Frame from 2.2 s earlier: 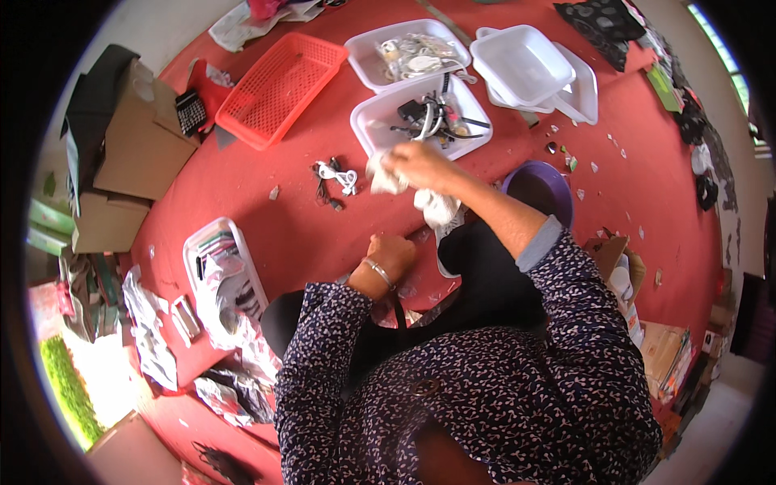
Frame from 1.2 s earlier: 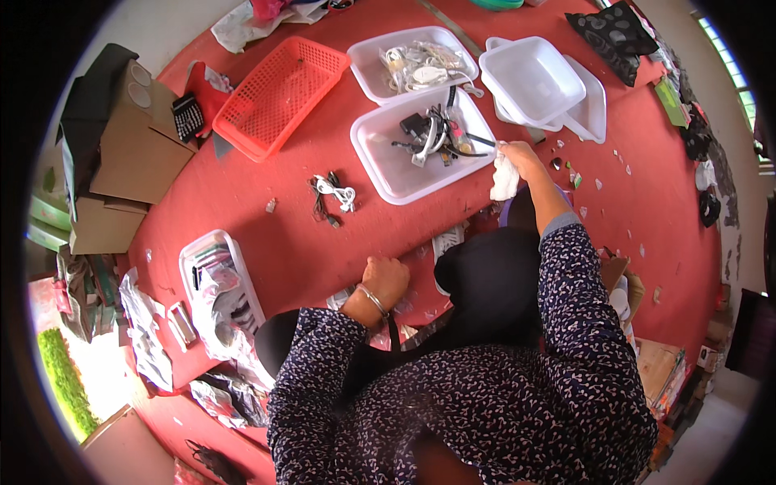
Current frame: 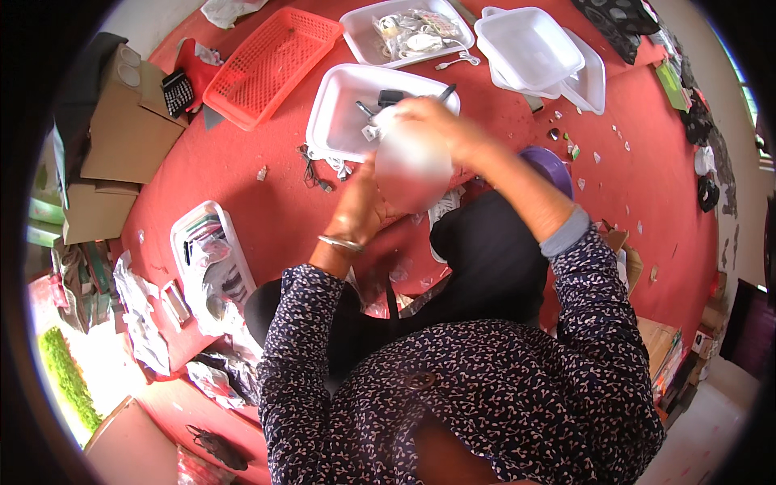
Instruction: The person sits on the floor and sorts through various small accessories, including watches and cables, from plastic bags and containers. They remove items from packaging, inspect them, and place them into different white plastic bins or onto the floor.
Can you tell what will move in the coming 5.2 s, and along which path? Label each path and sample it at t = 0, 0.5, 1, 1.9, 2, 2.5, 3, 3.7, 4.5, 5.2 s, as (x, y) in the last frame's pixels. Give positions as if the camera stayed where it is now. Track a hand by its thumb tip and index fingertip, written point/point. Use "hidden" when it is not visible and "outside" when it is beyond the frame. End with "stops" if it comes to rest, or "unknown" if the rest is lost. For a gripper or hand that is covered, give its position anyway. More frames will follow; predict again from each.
white cloth: (406, 152) (338, 166) (423, 130) (497, 88) (497, 87) (484, 120) (492, 99) (346, 22) (345, 66) (345, 66)
bundle of cables with black charger: (388, 103) (388, 103) (388, 103) (388, 103) (388, 103) (388, 103) (388, 103) (388, 103) (388, 103) (349, 104)
left hand: (371, 162)/(385, 155) (346, 173)/(363, 174) (390, 183)/(388, 183) (414, 230)/(411, 226) (415, 230)/(411, 227) (409, 246)/(403, 240) (405, 245)/(397, 237) (392, 244)/(389, 244) stops
right hand: (391, 130)/(384, 128) (350, 176)/(350, 166) (440, 79)/(439, 84) (518, 64)/(518, 63) (516, 68)/(514, 67) (492, 91)/(497, 94) (504, 73)/(500, 75) outside (434, 84)/(431, 80) (402, 111)/(405, 104)

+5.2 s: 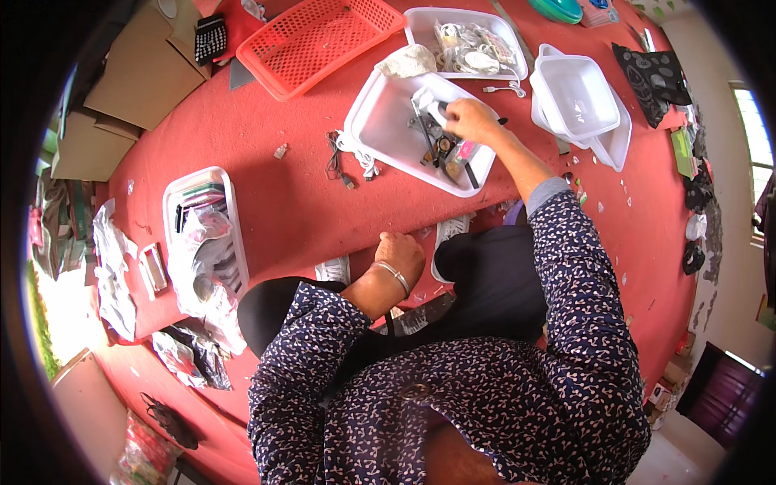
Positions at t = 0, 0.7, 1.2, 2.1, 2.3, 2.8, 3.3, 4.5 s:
bundle of cables with black charger: (433, 110) (448, 108) (341, 157) (307, 169) stops
dark strap wristwatch: hidden hidden hidden (421, 123) (421, 123) (439, 114) (360, 149) (340, 179)
right hand: (449, 125)/(452, 118) (462, 77)/(460, 84) (329, 145)/(338, 153) (470, 128)/(475, 133) (447, 128)/(457, 127) (449, 124)/(448, 126) (371, 156)/(373, 152) (503, 112)/(502, 112)

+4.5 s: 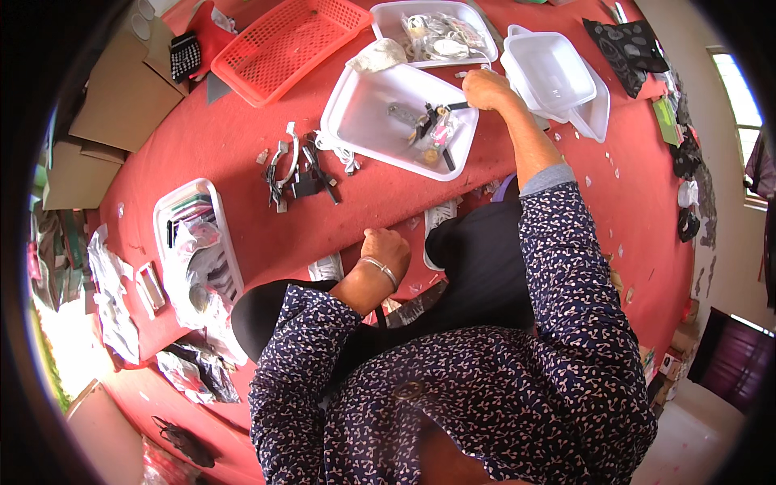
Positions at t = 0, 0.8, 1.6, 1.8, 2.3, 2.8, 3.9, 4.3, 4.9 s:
large white plastic bin: (399, 119) (399, 119) (399, 119) (399, 119) (397, 115) (410, 100) (357, 68) (471, 76) (495, 114)
long dark brown strap wristwatch: (446, 109) (347, 102) (317, 183) stops
right hand: (475, 93)/(475, 94) (364, 107)/(368, 101) (400, 123)/(407, 123) (473, 113)/(485, 117) (461, 118)/(462, 121) (472, 76)/(478, 83) (415, 64)/(417, 72) (549, 68)/(556, 74) (523, 134)/(527, 142)

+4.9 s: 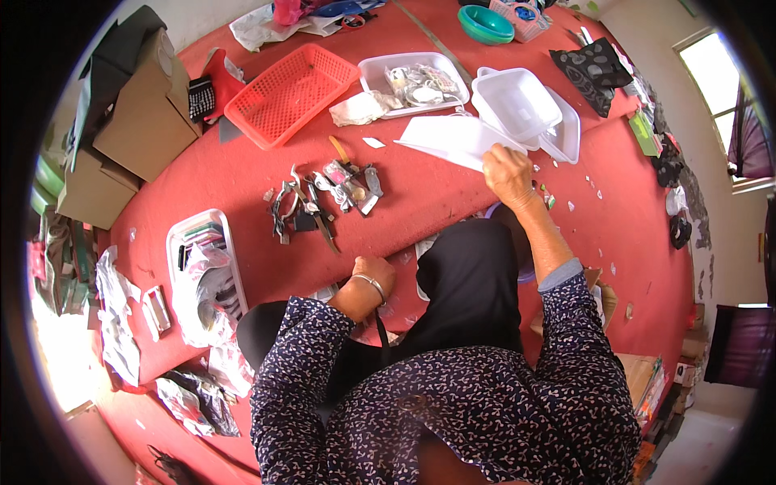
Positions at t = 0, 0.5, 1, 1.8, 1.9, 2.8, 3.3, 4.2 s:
large white plastic bin: (458, 141) (505, 155) (527, 208) (474, 179) (470, 179) (474, 161) stops
left hand: (386, 281)/(380, 278) (381, 280)/(379, 278) (365, 280)/(362, 274) (343, 315)/(339, 303) (346, 316)/(339, 309) (322, 280)/(314, 277) (351, 287)/(350, 285) (352, 272)/(351, 265)
right hand: (489, 159)/(493, 165) (550, 171)/(553, 172) (565, 237)/(565, 243) (516, 208)/(513, 210) (513, 204)/(509, 209) (537, 191)/(534, 189) (371, 162)/(366, 164) (347, 150)/(346, 152)

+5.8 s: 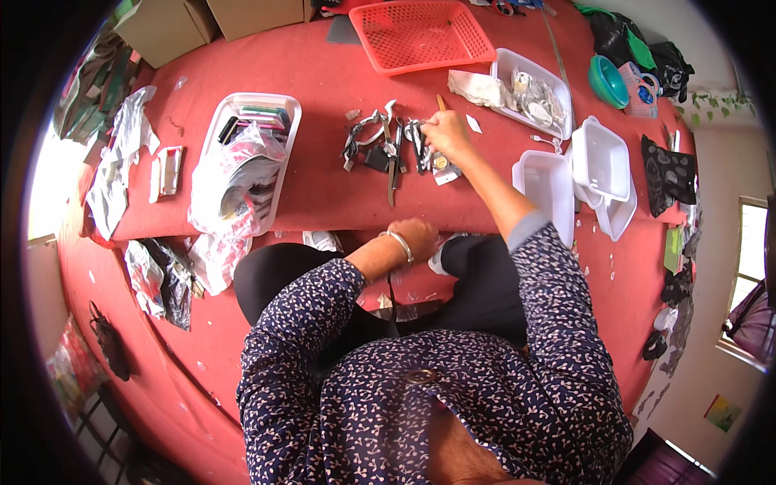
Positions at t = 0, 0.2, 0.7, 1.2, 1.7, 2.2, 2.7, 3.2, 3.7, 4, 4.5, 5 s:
gold watch in clear packet with pink label: (441, 164) (438, 160) (432, 155) (437, 127) (438, 129) (445, 134) (447, 135) (419, 129) (393, 143) (390, 138) (422, 119) (410, 141)
left hand: (428, 238)/(420, 235) (405, 269)/(404, 262) (406, 256)/(403, 251) (405, 253)/(404, 245) (423, 153)/(425, 156) (423, 161)/(425, 161) (421, 158)/(422, 160) (358, 120)/(410, 126) (376, 117)/(385, 96) (347, 106)/(383, 90) (375, 120)/(393, 112) (373, 115)/(385, 124)
right hand: (427, 128)/(428, 135) (414, 145)/(413, 148) (428, 151)/(440, 147) (441, 119)/(446, 125) (449, 113)/(452, 123) (474, 93)/(470, 102) (487, 95)/(476, 100) (460, 149)/(442, 134) (436, 181)/(421, 164) (443, 180)/(431, 164) (472, 140)/(465, 144) (441, 175)/(435, 176)

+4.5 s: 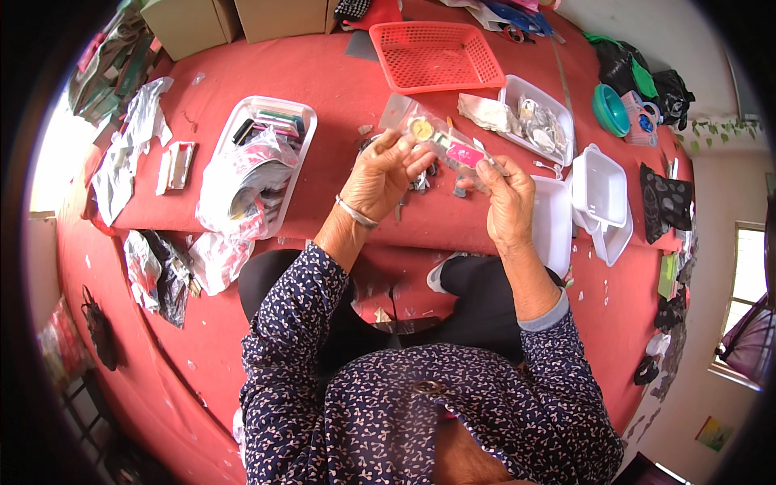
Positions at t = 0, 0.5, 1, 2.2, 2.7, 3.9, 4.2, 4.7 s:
gold watch in clear packet with pink label: (439, 138) (425, 158) (425, 165) (429, 153) (396, 190) (375, 171) stops
black strap wristwatch: hidden hidden hidden hidden (449, 154) (446, 137) (449, 147) hidden
left hand: (395, 135)/(412, 130) (393, 130)/(403, 140) (396, 132)/(411, 140) (425, 160)/(430, 156) (375, 155)/(376, 155) (369, 157)/(368, 146) (379, 155)/(380, 142) (376, 158)/(378, 148)
right hand: (484, 162)/(476, 165) (452, 193)/(447, 193) (448, 199)/(448, 201) (460, 178)/(455, 187) (418, 208)/(417, 213) (446, 144)/(447, 146) (437, 162)/(438, 166) (454, 151)/(462, 153)

